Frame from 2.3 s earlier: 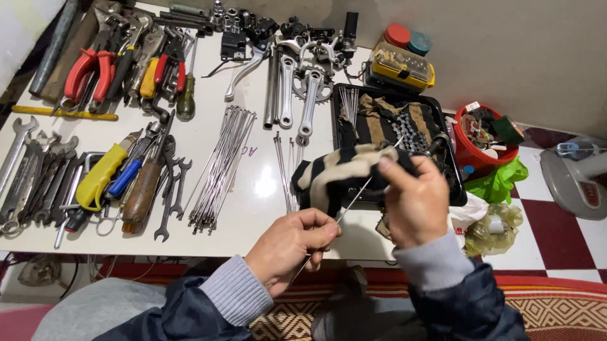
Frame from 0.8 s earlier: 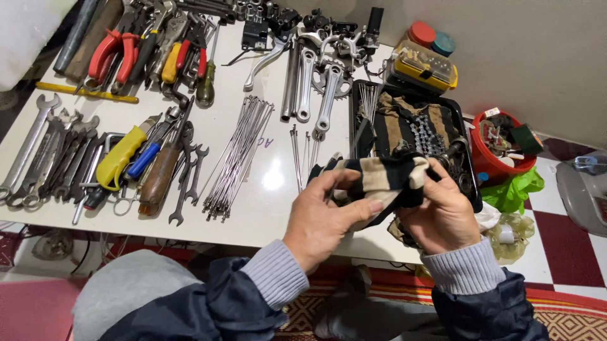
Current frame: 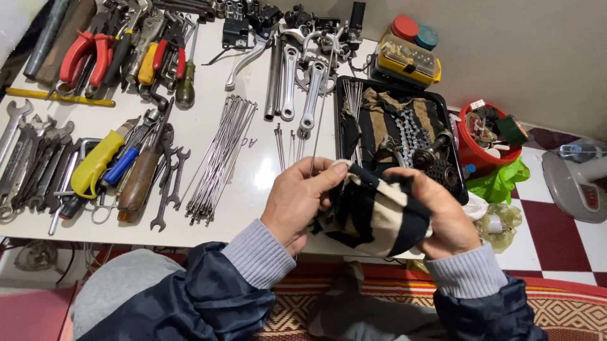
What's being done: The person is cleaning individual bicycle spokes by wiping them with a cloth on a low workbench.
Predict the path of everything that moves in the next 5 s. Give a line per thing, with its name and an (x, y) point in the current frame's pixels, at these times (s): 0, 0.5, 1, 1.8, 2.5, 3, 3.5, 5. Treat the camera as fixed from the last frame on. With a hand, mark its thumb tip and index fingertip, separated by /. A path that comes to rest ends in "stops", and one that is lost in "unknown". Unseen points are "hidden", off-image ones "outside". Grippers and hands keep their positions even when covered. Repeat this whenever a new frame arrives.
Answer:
black and cream striped cloth: (377, 212) (363, 204) (383, 206) (394, 213) (380, 199) (403, 172) (363, 168) (409, 157)
thin steel bicycle spoke: (316, 147) (351, 143) (386, 139) (384, 131) (363, 140) (349, 146) (399, 146) (366, 165)
left hand: (347, 164)/(341, 172) (361, 157)/(350, 149) (371, 209)/(362, 191) (369, 195)/(368, 195) (329, 143)/(332, 151) (358, 190)/(355, 192) (355, 195)/(357, 212) (329, 201)/(332, 207)
right hand: (415, 172)/(391, 170) (375, 225)/(367, 221) (411, 204)/(411, 188) (441, 169)/(431, 172) (401, 196)/(394, 183) (444, 164)/(412, 146) (382, 174)/(367, 155) (447, 145)/(434, 136)

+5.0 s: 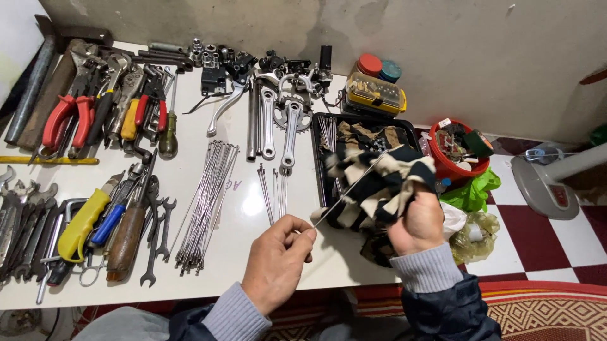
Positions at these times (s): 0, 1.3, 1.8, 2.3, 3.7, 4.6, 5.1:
black and cream striped cloth: (381, 186) (378, 189) (366, 188) (386, 184) (319, 223) (367, 198) (366, 198)
thin steel bicycle spoke: (341, 197) (346, 210) (341, 219) (346, 220) (351, 171) (198, 202) (194, 198)
left hand: (310, 237)/(314, 242) (314, 245)/(318, 250) (314, 250)/(317, 256) (305, 258)/(312, 256) (309, 245)/(316, 238) (190, 238)/(187, 236) (188, 231)/(177, 225)
right hand: (414, 171)/(402, 164) (407, 182)/(394, 166) (389, 182)/(383, 167) (410, 176)/(406, 162) (328, 227)/(321, 212) (377, 185)/(369, 172) (376, 187)/(369, 172)

